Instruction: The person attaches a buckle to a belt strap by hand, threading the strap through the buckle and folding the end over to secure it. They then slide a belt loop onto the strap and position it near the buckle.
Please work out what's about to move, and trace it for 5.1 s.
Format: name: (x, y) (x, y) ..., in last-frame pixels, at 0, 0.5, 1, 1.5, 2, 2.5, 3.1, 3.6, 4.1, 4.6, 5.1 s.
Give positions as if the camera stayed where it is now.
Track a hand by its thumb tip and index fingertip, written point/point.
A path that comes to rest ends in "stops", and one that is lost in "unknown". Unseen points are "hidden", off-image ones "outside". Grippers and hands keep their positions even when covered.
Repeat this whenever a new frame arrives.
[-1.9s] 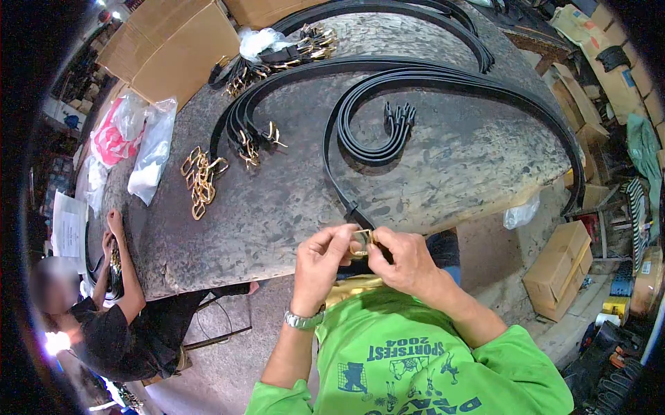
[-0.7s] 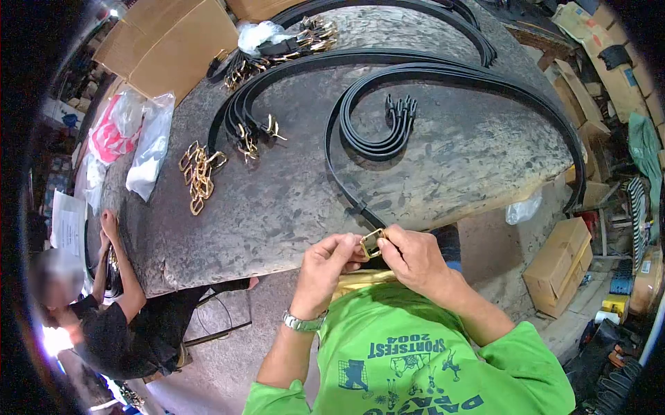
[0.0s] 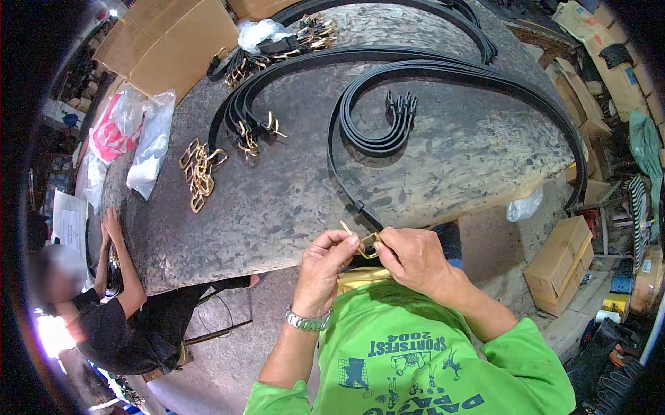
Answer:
black belt strap: (400, 63) (398, 64) (401, 64) (380, 66) (374, 69) (379, 67) (400, 63) (409, 65) (406, 64) (409, 63) (412, 63)
gold belt buckle: (367, 245) (366, 251) (369, 249) (362, 263) (366, 256) (370, 249) (399, 244) (412, 240) (405, 250) hidden hidden
left hand: (351, 240)/(352, 237) (356, 236)/(358, 238) (358, 235)/(361, 238) (355, 255)/(355, 246) (357, 255)/(360, 248) (359, 248)/(356, 229) (380, 249)/(375, 226) (391, 247)/(389, 228) (383, 231)/(374, 216) (351, 215)/(366, 212) (367, 219)/(388, 208)
right hand: (377, 246)/(389, 244) (377, 252)/(388, 251) (379, 249)/(387, 247) (379, 247)/(369, 228) (376, 251)/(369, 232) (377, 256)/(376, 227) (400, 239)/(403, 242) (403, 246)/(401, 242) (404, 261)/(401, 260) (402, 251)/(413, 248) (403, 252)/(399, 229)

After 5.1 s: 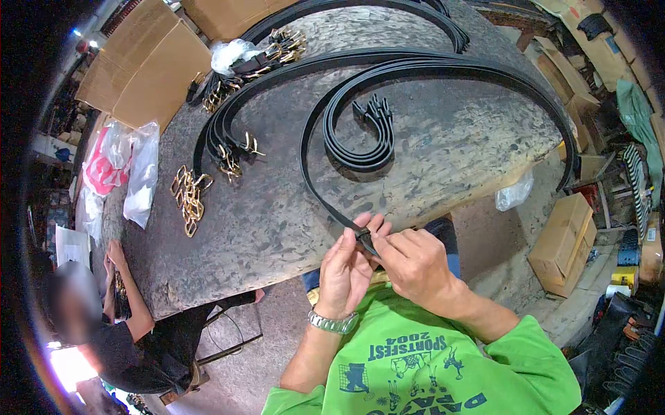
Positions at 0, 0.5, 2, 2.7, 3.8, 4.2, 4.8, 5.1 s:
black belt strap: (372, 65) (374, 65) (393, 56) hidden hidden hidden hidden hidden
black belt strap: hidden hidden hidden (424, 61) (369, 73) stops
small black thread snips: hidden hidden (387, 260) (410, 134) (383, 225) hidden hidden hidden
left hand: (346, 228)/(368, 214) (359, 238)/(376, 220) (224, 132)/(211, 128) (367, 229)/(363, 216) (341, 212)/(336, 209) (341, 210)/(327, 217) stops
right hand: (386, 256)/(379, 235) (383, 254)/(388, 245) (396, 269)/(395, 260) (405, 144)/(408, 126) (378, 224)/(369, 214) (373, 228)/(361, 226) (373, 226)/(359, 218) (372, 222)/(363, 215)

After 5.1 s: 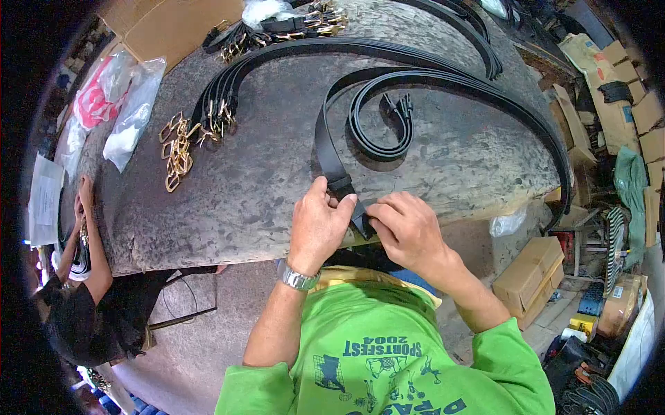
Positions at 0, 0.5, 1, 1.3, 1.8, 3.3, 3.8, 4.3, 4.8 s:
small black thread snips: hidden hidden (388, 229) hidden hidden (373, 211) (376, 206) (381, 212) (386, 219)
left hand: (351, 198)/(334, 200) (350, 198)/(331, 202) (350, 199)/(333, 203) (351, 198)/(335, 201) (351, 186)/(337, 186) (346, 188)/(337, 186) (346, 194)/(337, 183) (342, 185)/(334, 179) (330, 176)/(325, 178)
right hand: (381, 219)/(375, 210) (379, 205)/(380, 199) (384, 232)/(383, 214) (374, 239)/(372, 233) (368, 214)/(365, 203) (372, 214)/(374, 202) (369, 202)/(374, 197) (398, 191)/(401, 189) (367, 225)/(370, 216)

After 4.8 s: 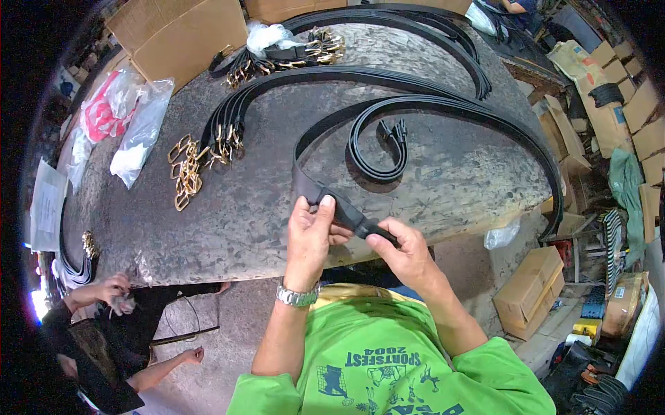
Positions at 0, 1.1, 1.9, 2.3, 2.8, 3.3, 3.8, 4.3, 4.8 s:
gold belt buckle: hidden hidden hidden (171, 204) (179, 200) (313, 227) (336, 236) (337, 237) (348, 240)
small black thread snips: (384, 236) hidden (375, 228) hidden hidden hidden (364, 240) hidden hidden
left hand: (334, 198)/(328, 200) (353, 215)/(340, 205) (352, 217)/(341, 208) (318, 198)/(318, 204) (187, 204)/(178, 206) (291, 219)/(300, 222) (325, 232)/(327, 233) (336, 236)/(333, 224) (342, 238)/(341, 235)
right hand: (367, 241)/(370, 234) (369, 222)/(369, 217) (365, 228)/(374, 223) (344, 224)/(347, 220) (345, 217)/(346, 216) (339, 239)/(333, 234) (347, 238)/(351, 234) (348, 243)/(352, 240) (356, 243)/(357, 241)

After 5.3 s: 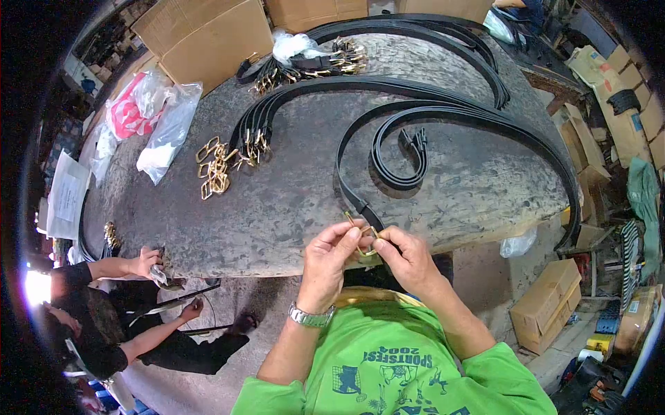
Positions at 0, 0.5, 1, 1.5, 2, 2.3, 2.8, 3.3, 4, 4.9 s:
gold belt buckle: (366, 240) (362, 241) (371, 242) (368, 254) (365, 254) (364, 252) (368, 258) (375, 243) (392, 262) (388, 259)
left hand: (354, 231)/(356, 219) (350, 228)/(354, 225) (360, 237)/(360, 229) (353, 236)/(361, 241) (350, 236)/(359, 239) (353, 234)/(362, 235) (366, 258)/(369, 254) (367, 252)/(372, 238) (370, 247)/(369, 248) (372, 238)/(374, 236)
right hand: (376, 242)/(378, 243) (373, 245)/(378, 245) (380, 247)/(384, 245) (378, 255)/(379, 253) (374, 255)/(380, 254) (378, 255)/(378, 251) (386, 248)/(378, 230) (382, 254)/(383, 227) (394, 258)/(400, 260) (394, 259)/(387, 251)

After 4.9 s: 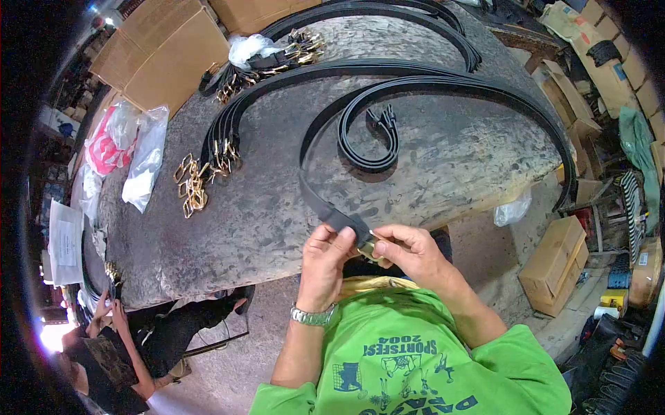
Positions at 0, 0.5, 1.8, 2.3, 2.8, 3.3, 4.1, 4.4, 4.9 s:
black belt strap: (384, 82) (390, 80) (393, 76) (407, 76) (361, 62) hidden hidden hidden hidden
gold belt buckle: (372, 247) (403, 243) hidden hidden (233, 139) stops
black belt strap: hidden hidden hidden hidden (446, 80) (446, 80) (461, 77) (459, 72) (449, 77)
gold belt buckle: hidden hidden hidden hidden (180, 213) (193, 205) (227, 224) (334, 251) hidden
left hand: (347, 230)/(350, 227) (365, 225)/(347, 208) (362, 230)/(377, 230) (344, 217)/(347, 212) (241, 133)/(220, 128) (200, 208)/(194, 204) (227, 216)/(228, 209) (330, 229)/(335, 223) (354, 222)/(343, 229)
right hand: (375, 248)/(367, 240) (380, 244)/(386, 240) (379, 243)/(379, 228) (409, 169)/(411, 161) (364, 254)/(354, 231) (418, 206)/(417, 181) (409, 172)/(411, 161) (379, 177)/(386, 166) (410, 157)/(416, 130)

